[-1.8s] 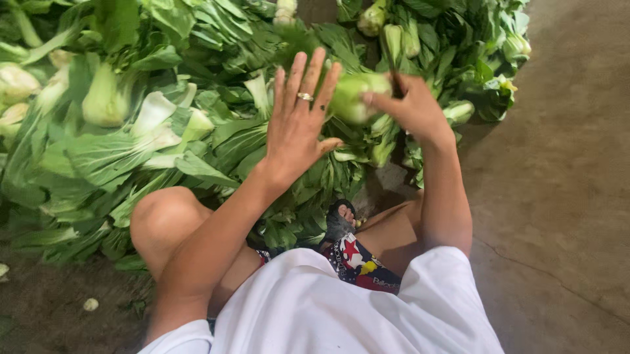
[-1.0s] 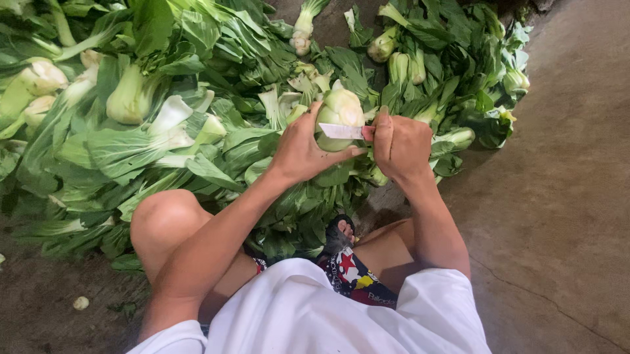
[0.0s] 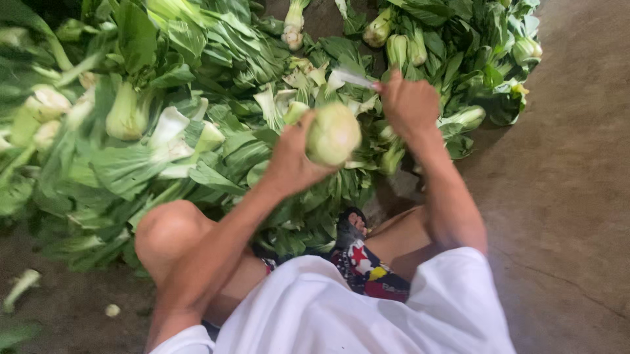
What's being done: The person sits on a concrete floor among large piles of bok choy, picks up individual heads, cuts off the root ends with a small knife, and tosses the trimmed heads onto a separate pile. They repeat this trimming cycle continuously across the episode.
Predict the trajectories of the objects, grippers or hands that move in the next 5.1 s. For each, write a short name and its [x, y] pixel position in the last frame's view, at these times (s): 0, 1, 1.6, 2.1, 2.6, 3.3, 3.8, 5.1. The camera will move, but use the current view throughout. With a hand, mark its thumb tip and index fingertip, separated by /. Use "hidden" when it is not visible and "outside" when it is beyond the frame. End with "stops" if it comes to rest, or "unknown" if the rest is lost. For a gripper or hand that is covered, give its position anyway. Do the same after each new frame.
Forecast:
small knife with red handle: [359, 82] [388, 93] [419, 43] outside hidden hidden hidden [384, 56]
pale green bok choy head: [333, 135] [351, 129] [398, 69] [339, 109] hidden hidden hidden hidden
left hand: [348, 156]/[321, 108] [336, 140]/[335, 108] [350, 128]/[319, 77] [328, 95]/[316, 103] unknown
right hand: [375, 85]/[391, 93] [372, 138]/[356, 102] [415, 68]/[417, 56] [413, 18]/[404, 28] [442, 79]/[442, 84] [379, 93]/[385, 85] [353, 91]/[363, 82] [363, 76]/[368, 69]

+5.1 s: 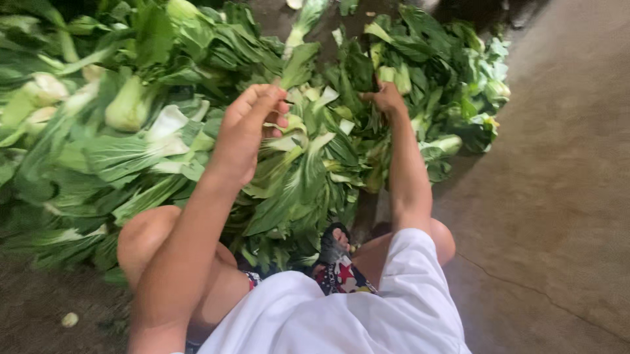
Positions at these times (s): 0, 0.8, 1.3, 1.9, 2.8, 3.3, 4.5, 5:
small knife with red handle: [376, 79] [416, 88] [401, 107] [343, 121] [331, 135] [337, 116] hidden outside
large bok choy head: hidden [340, 118] [296, 89] [311, 107] [315, 122] [314, 135] [335, 36] hidden
left hand: [274, 92]/[283, 99] [308, 84]/[325, 86] [325, 123]/[276, 63] [327, 132]/[288, 83] [318, 148]/[298, 102] [304, 122]/[310, 113] [340, 146]/[313, 144] [340, 156]/[315, 137]
right hand: [357, 94]/[361, 89] [371, 117]/[363, 110] [383, 109]/[379, 110] [366, 117]/[364, 134] [359, 120]/[354, 130] [329, 155]/[329, 124] [330, 19]/[342, 7] outside

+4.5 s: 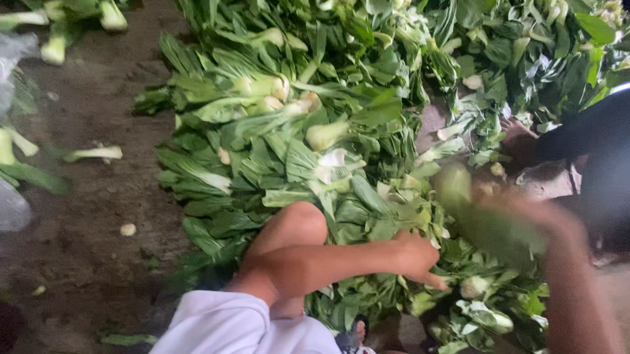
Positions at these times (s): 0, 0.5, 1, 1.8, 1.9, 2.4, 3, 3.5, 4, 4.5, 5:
small knife with red handle: hidden [552, 132] outside outside [487, 353] [500, 336] [520, 310] [478, 300] [424, 287] [425, 287] [434, 268]
slender bok choy head: [487, 317] [487, 317] [487, 317] [452, 334] [458, 337] [460, 329] [494, 310] [432, 265] [427, 266] [425, 269] [418, 273]
left hand: [441, 290]/[413, 267] [444, 301]/[424, 267] outside/[421, 326] [391, 313]/[400, 295] [397, 311]/[405, 296] [397, 319]/[400, 307] [423, 283]/[423, 265] [429, 293]/[427, 245] [419, 284]/[422, 250] [415, 284]/[422, 254] [414, 294]/[414, 254]
right hand: [485, 197]/[494, 192] [524, 128]/[504, 134] [497, 339]/[488, 351] [451, 331]/[455, 344] [463, 337]/[462, 342] [464, 316]/[456, 334] [499, 305]/[499, 298] [462, 291]/[447, 279] [451, 291]/[445, 301] [430, 283]/[437, 295] [452, 282]/[447, 288]

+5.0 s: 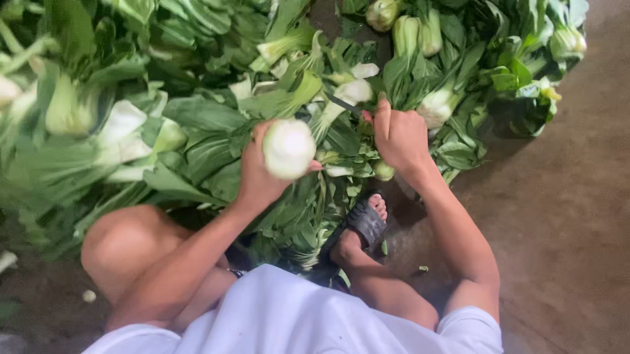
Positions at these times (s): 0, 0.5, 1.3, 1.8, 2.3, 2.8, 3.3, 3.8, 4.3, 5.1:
small knife with red handle: [349, 108] [371, 83] hidden hidden outside outside [381, 100] [292, 164] [294, 160] [325, 98]
slender bok choy head: [288, 148] [345, 130] [399, 118] hidden hidden hidden hidden hidden hidden hidden
leafy bok choy head: hidden hidden outside outside outside [75, 53] [198, 126] [244, 147] [263, 140] [278, 126]
left hand: [317, 169]/[280, 125] [269, 129]/[288, 112] [352, 186]/[342, 162] [343, 210]/[333, 178] [342, 185]/[338, 159] [210, 72]/[263, 59] [286, 146]/[262, 108] [307, 174]/[273, 125] [305, 170]/[280, 124] [288, 136]/[286, 123]
right hand: [376, 110]/[380, 118] [351, 131]/[339, 113] [348, 114]/[366, 94] outside outside [263, 11]/outside [370, 132]/[370, 133] [326, 134]/[339, 155] [324, 124]/[327, 149] [304, 156]/[307, 109]

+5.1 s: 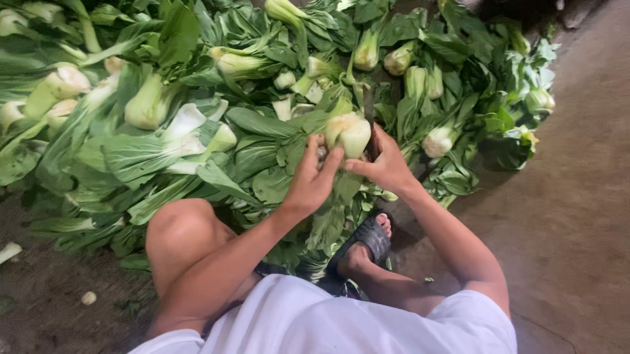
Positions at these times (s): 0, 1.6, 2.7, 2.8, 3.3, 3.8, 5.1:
small knife with red handle: [370, 123] hidden hidden hidden hidden hidden [369, 230]
plump yellowish bok choy head: hidden hidden [399, 65] [383, 43] [333, 29] [345, 31] [352, 201]
left hand: [337, 150]/[333, 140] [347, 129]/[342, 120] [359, 100]/[360, 42] [366, 97]/[347, 31] [350, 84]/[334, 14] [358, 83]/[346, 18] [363, 244]/[346, 175]
right hand: [350, 166]/[351, 131] [327, 5]/[327, 3] [386, 64]/[373, 50] [379, 72]/[370, 55] [348, 99]/[348, 72] [324, 94]/[328, 61] [362, 249]/[394, 232]

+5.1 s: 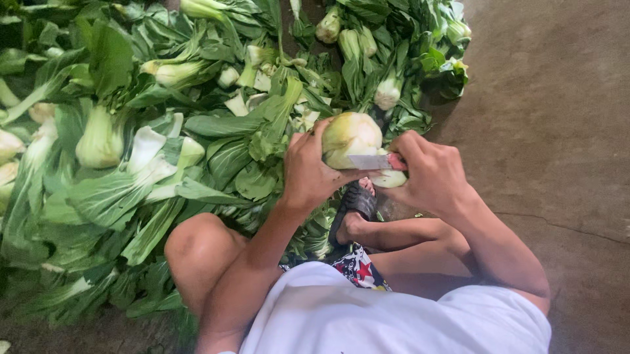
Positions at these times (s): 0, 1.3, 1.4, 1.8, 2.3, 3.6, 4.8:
small knife with red handle: [374, 161] [371, 173] [371, 172] [373, 173] [371, 119] hidden hidden
plump yellowish bok choy head: [351, 141] [350, 155] [350, 154] [352, 156] [358, 173] [357, 75] hidden
small bok choy head: [389, 178] [387, 180] [387, 179] [387, 178] [388, 135] [394, 80] hidden
left hand: [373, 175]/[338, 119] [372, 193]/[351, 144] [372, 192]/[351, 144] [372, 192]/[353, 146] [370, 205]/[362, 155] [357, 83]/[332, 84] [350, 145]/[324, 134]
right hand: [373, 181]/[396, 154] [377, 181]/[391, 154] [374, 182]/[389, 155] [373, 186]/[387, 155] [380, 152]/[392, 124] [390, 81]/[378, 79] unknown

